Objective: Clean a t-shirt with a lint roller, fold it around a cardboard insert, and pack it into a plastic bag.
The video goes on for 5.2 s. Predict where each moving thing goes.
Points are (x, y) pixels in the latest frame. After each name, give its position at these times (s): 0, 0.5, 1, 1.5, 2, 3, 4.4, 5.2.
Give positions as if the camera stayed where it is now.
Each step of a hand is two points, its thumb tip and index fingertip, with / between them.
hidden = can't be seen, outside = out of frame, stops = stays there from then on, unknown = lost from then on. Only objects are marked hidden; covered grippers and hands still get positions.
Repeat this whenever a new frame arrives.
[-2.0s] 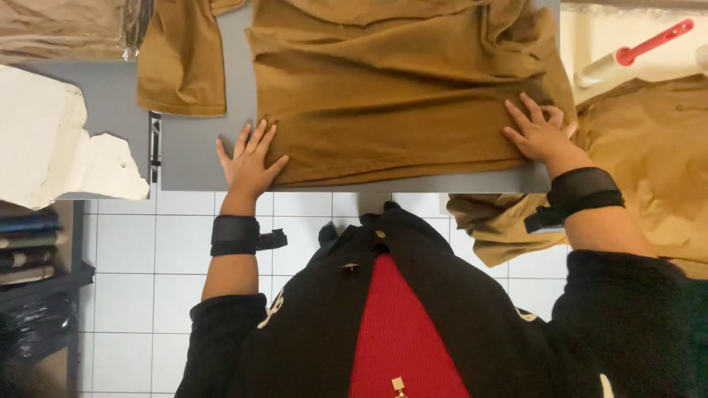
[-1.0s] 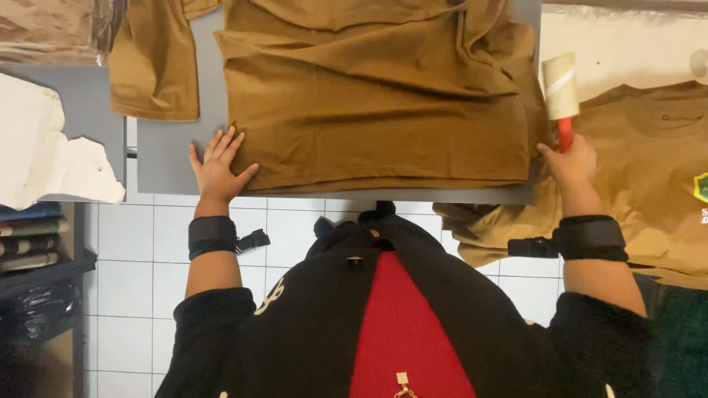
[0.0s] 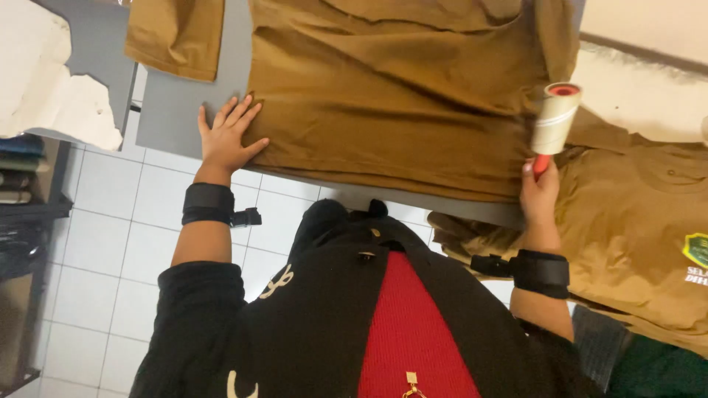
brown long-sleeve t-shirt: (393, 77) (371, 73) (371, 73) (371, 73) (371, 73) (371, 73) (371, 73) (399, 70)
lint roller with red handle: (552, 135) (385, 158) (518, 165) (417, 155) (413, 151) (364, 154) (426, 144) (574, 208)
left hand: (267, 144)/(259, 106) (267, 137)/(263, 103) (275, 147)/(270, 103) (270, 152)/(283, 113) (267, 155)/(283, 114) (278, 154)/(273, 103) (276, 143)/(265, 119) (266, 140)/(266, 98)
right hand: (528, 162)/(533, 157) (398, 195)/(401, 171) (494, 192)/(520, 175) (417, 187)/(423, 175) (412, 188)/(416, 183) (376, 186)/(379, 167) (423, 187)/(434, 159) (527, 206)/(545, 224)

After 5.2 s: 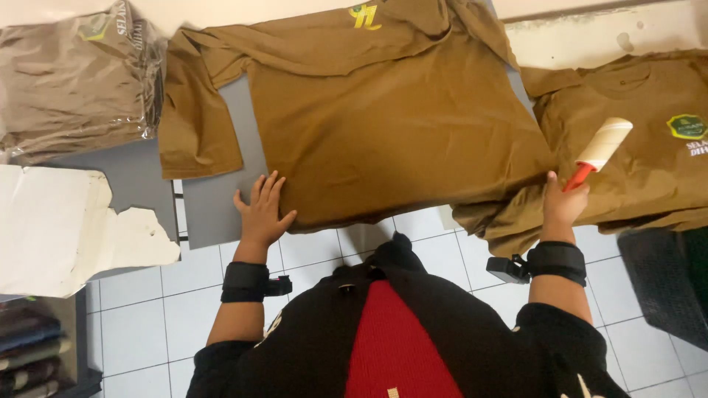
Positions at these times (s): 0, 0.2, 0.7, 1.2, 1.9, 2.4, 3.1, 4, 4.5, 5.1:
brown long-sleeve t-shirt: (382, 111) (388, 107) (391, 107) (389, 107) (389, 107) (381, 120) (380, 126) stops
lint roller with red handle: (595, 156) (600, 148) (587, 129) (473, 130) (471, 128) (537, 134) (400, 165) (346, 175) (427, 129) (476, 112)
left hand: (294, 214)/(282, 180) (296, 214)/(283, 180) (302, 207)/(290, 187) (313, 206)/(285, 172) (312, 205)/(283, 170) (294, 211)/(282, 195) (295, 221)/(272, 185) (294, 223)/(280, 183) (292, 222)/(278, 181) (296, 211)/(284, 179)
right hand: (550, 172)/(576, 181) (557, 172)/(581, 181) (561, 160)/(571, 165) (480, 163)/(482, 149) (475, 162)/(478, 153) (528, 168)/(540, 154) (427, 187)/(413, 173) (375, 201)/(358, 188) (443, 163)/(437, 143) (490, 151)/(487, 130)

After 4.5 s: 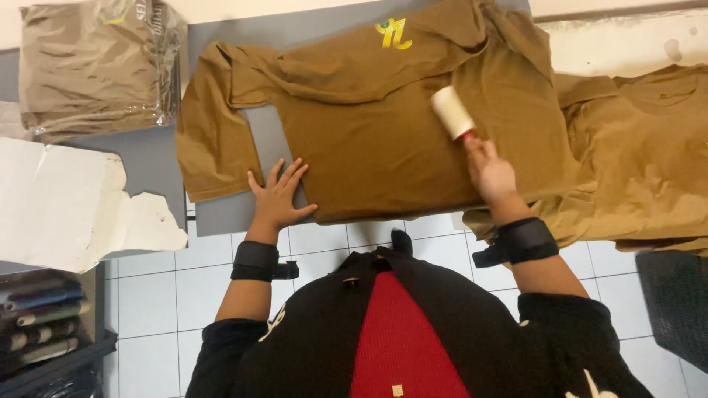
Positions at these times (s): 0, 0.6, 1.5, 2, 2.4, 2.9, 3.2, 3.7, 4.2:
brown long-sleeve t-shirt: (404, 124) (404, 124) (404, 124) (411, 122) (389, 133) (393, 134) (393, 134) (393, 134) (406, 110)
lint roller with red handle: (459, 124) (511, 109) (482, 146) (569, 122) (428, 160) (486, 126) (354, 187) (555, 111) (588, 29)
left hand: (316, 208)/(305, 166) (321, 198)/(311, 164) (320, 204)/(311, 170) (324, 209)/(317, 183) (319, 196)/(310, 168) (325, 200)/(300, 159) (323, 201)/(299, 158) (310, 203)/(287, 159) (285, 172)/(283, 151)
right hand: (472, 159)/(468, 138) (521, 150)/(521, 129) (500, 181)/(494, 171) (542, 153)/(557, 142) (447, 190)/(442, 172) (480, 161)/(484, 139) (390, 201)/(374, 186) (546, 141)/(562, 124) (582, 69)/(595, 68)

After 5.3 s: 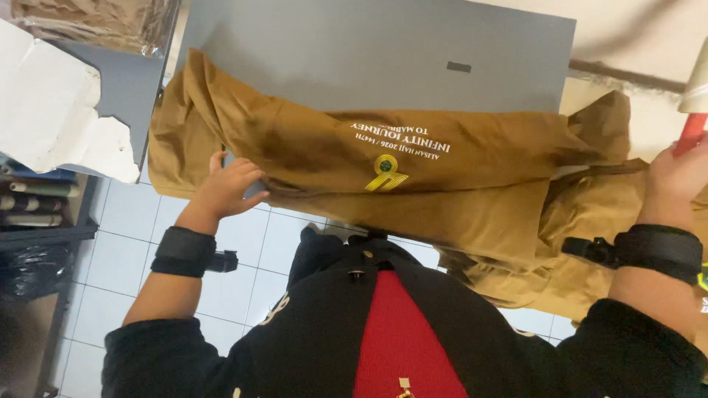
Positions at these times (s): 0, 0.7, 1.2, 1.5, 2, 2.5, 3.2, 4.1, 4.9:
brown long-sleeve t-shirt: (398, 171) (365, 185) (409, 163) (409, 163) (409, 163) (409, 163) (409, 163) (430, 141) (487, 126)
lint roller with red handle: (698, 99) (478, 180) (387, 177) (489, 168) (405, 167) (410, 180) (477, 162) (561, 126) (526, 74)
left hand: (263, 194)/(260, 180) (263, 179)/(259, 141) (294, 181)/(293, 147) (328, 173)/(317, 130) (333, 172)/(321, 130) (317, 165)/(306, 124) (279, 154)/(275, 114) (281, 176)/(282, 162) (435, 47)/(424, 27)
right hand: (683, 145)/(694, 141) (476, 212)/(482, 217) (398, 213)/(397, 203) (476, 199)/(481, 197) (410, 204)/(413, 192) (425, 213)/(429, 202) (497, 190)/(503, 185) (543, 172)/(562, 156) (498, 119)/(518, 109)

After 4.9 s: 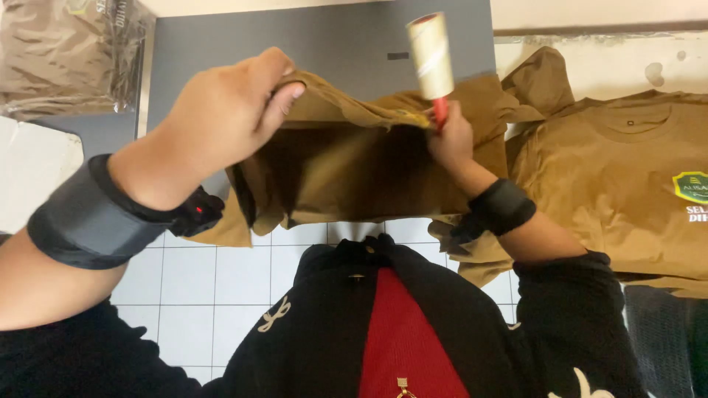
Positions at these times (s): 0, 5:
brown long-sleeve t-shirt: (354, 149) (434, 183)
right hand: (425, 123)/(439, 109) (384, 246)/(401, 235)

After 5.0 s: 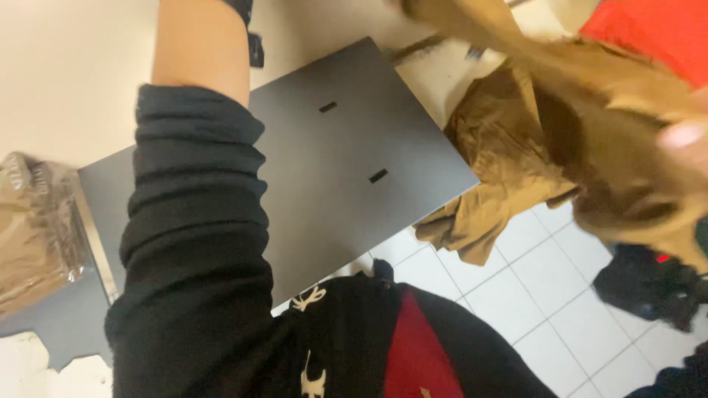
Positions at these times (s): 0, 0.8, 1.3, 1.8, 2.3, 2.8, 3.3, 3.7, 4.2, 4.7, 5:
brown long-sleeve t-shirt: (597, 111) (379, 152) (333, 164) (357, 159) (348, 154) (356, 152) (391, 138) stops
lint roller with red handle: hidden (308, 193) (421, 128) (457, 93) (392, 53) (389, 45) (391, 167) (443, 146) (371, 184) (496, 132) (408, 174)
right hand: (629, 136)/(655, 113) (335, 226)/(326, 212) (431, 151)/(438, 139) (468, 117)/(477, 111) (408, 74)/(409, 67) (405, 65)/(409, 59) (417, 181)/(412, 169) (450, 174)/(449, 168) (397, 207)/(393, 197) (494, 155)/(496, 153) (429, 192)/(430, 188)

